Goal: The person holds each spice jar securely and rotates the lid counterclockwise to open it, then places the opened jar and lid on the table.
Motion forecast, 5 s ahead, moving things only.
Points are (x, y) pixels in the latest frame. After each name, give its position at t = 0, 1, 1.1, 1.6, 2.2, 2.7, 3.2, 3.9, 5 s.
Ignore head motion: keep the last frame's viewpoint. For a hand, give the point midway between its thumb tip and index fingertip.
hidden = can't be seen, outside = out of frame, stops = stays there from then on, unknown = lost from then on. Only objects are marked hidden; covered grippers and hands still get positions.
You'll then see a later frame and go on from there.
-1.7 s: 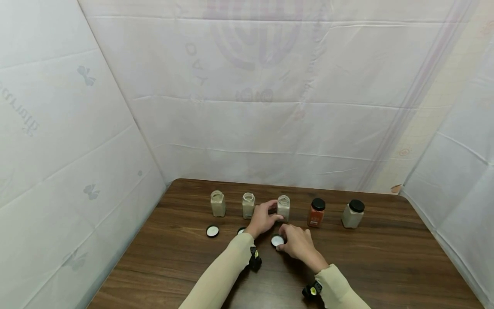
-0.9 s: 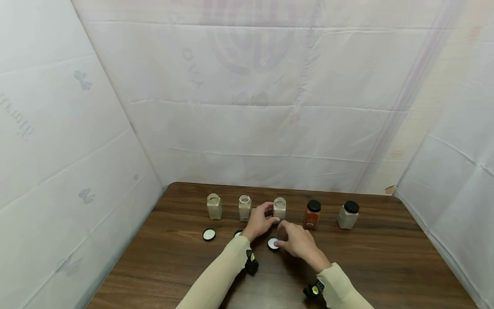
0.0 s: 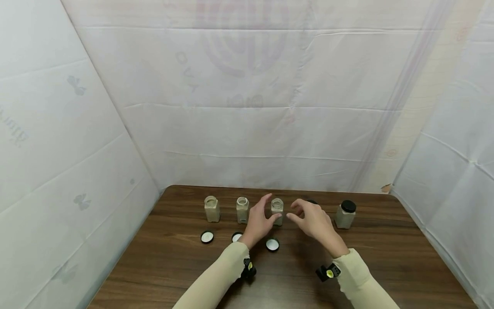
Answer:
left hand: (271, 204) (293, 209) (296, 209) (302, 213) stops
right hand: (283, 213) (309, 203) (312, 202) (318, 203) (315, 205) (313, 205) (312, 205) (308, 204) (304, 205)

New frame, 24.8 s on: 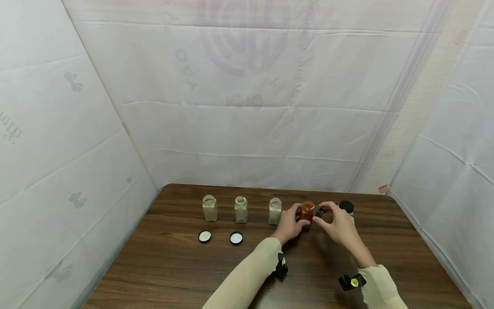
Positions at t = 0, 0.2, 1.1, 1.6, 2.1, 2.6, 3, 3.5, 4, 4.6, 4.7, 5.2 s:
black jar lid with white lining: (320, 213) (320, 215) (318, 227) (316, 234) (311, 237) (307, 241) stops
right hand: (312, 213) (312, 215) (314, 228) (310, 235) (305, 238) (302, 241) (301, 242) (301, 242) (301, 242) (303, 238) (305, 236) (319, 224)

